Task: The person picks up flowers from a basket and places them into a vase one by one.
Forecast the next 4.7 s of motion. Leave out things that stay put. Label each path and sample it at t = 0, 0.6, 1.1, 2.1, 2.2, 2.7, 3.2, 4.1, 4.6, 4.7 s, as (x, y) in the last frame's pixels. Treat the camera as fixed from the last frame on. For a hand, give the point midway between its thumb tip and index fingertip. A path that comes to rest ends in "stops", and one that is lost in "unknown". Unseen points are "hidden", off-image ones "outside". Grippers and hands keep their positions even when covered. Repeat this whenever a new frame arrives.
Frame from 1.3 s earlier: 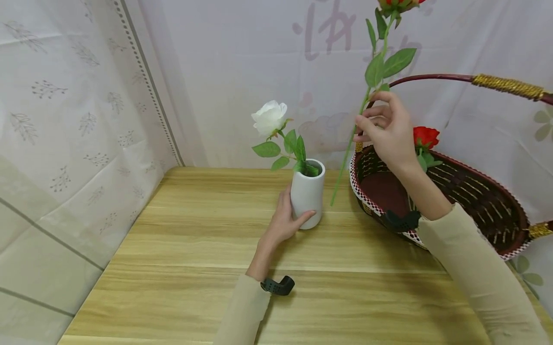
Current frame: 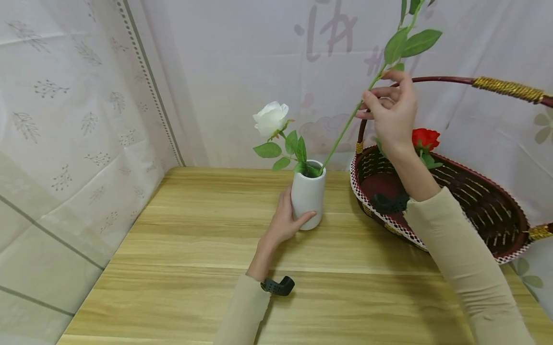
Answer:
red rose with long stem: (382, 70) (366, 79) (352, 85) (328, 100) (327, 103) (320, 110) (315, 116) (309, 122) (305, 127) (305, 127)
right hand: (366, 82) (350, 91) (338, 98) (317, 117) (316, 120) (311, 131) (306, 138) (303, 143) (303, 149) (303, 150)

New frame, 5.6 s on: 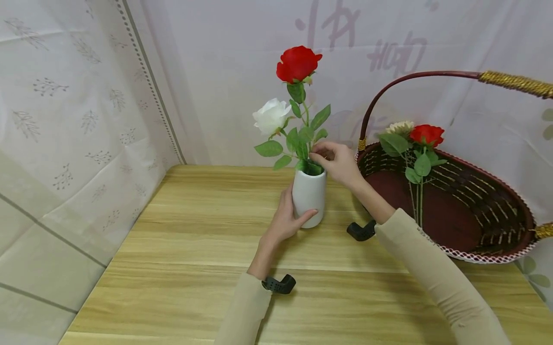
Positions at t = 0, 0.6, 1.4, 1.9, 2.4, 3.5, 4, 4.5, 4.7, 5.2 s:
right hand: (305, 154) (303, 155) (303, 161) (307, 158) (316, 161) (330, 168) (343, 166) (358, 162) (365, 158) (386, 153)

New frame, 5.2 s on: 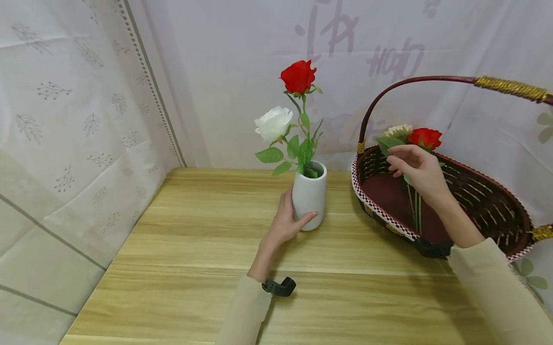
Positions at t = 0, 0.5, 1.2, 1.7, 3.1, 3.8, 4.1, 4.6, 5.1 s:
right hand: (385, 156) (402, 152) (423, 150) (433, 155) (423, 177) (421, 177) (420, 177) (418, 176) (423, 171)

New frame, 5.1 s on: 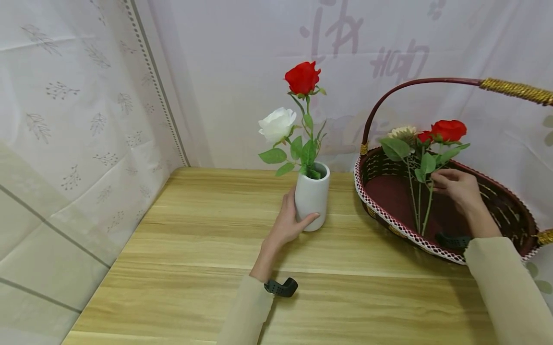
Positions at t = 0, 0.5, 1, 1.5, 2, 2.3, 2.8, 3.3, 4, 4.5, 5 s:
red rose with wide bloom: (434, 168) (439, 164) (443, 159) (447, 152) (445, 149) (438, 149) (427, 151) (416, 152) (401, 153) (387, 149) (380, 138)
right hand: (426, 173) (433, 166) (437, 159) (444, 153) (441, 149) (432, 149) (421, 152) (411, 155) (395, 157) (382, 154) (374, 143)

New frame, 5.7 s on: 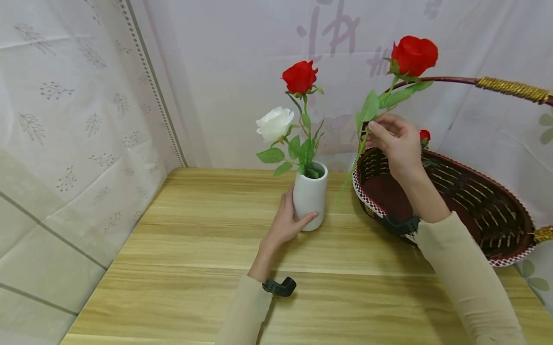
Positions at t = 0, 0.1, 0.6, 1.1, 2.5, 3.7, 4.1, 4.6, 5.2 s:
red rose with wide bloom: (374, 116) (375, 112) (378, 101) (379, 96) (350, 116) (331, 131) (328, 135) (325, 138) (323, 141)
right hand: (367, 122) (367, 118) (369, 107) (367, 101) (338, 124) (321, 144) (317, 148) (313, 150) (313, 155)

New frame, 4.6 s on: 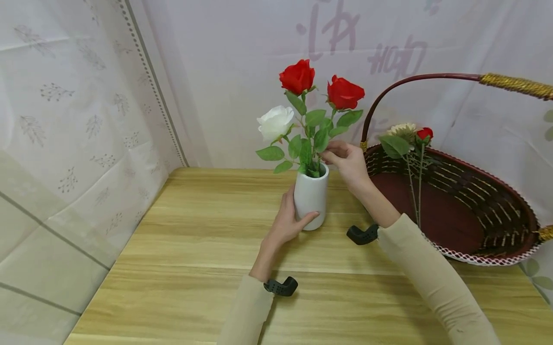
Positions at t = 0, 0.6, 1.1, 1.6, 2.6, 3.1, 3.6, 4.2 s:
right hand: (315, 149) (314, 154) (314, 156) (315, 157) (323, 164) (334, 167) (350, 165) (370, 157)

